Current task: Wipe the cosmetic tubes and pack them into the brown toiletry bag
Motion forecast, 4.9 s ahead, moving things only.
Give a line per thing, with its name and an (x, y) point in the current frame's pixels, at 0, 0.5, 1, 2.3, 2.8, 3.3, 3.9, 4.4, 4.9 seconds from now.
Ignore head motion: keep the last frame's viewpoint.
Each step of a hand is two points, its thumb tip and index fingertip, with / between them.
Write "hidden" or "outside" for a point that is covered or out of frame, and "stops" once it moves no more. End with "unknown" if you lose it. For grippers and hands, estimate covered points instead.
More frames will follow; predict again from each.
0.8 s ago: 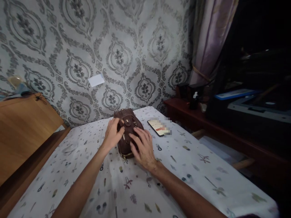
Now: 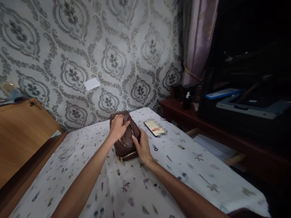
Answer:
right hand: (133, 135)/(137, 127) (134, 135)/(136, 126) (125, 143)/(138, 125) (124, 142)/(136, 126) (131, 141)/(136, 126) (129, 140)/(137, 125) (128, 141)/(135, 126) (132, 138)/(134, 126) (127, 145)/(133, 126)

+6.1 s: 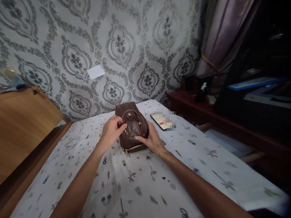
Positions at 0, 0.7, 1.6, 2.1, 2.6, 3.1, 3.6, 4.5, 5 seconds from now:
left hand: (125, 124)/(122, 127) (124, 128)/(122, 133) (138, 123)/(138, 126) (140, 128)/(140, 133) (125, 123)/(125, 119) (126, 127)/(122, 132) (126, 131)/(122, 137) (138, 130)/(140, 130) (140, 130)/(139, 135)

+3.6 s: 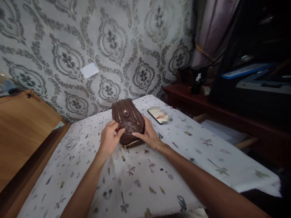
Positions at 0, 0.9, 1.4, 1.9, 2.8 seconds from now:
left hand: (123, 127)/(119, 133) (134, 126)/(136, 126) (137, 125)/(136, 130) (122, 126)/(121, 130) (123, 131)/(125, 133)
right hand: (132, 133)/(139, 113) (136, 130)/(140, 113) (136, 129)/(141, 111) (136, 126)/(136, 125) (137, 124)/(139, 127)

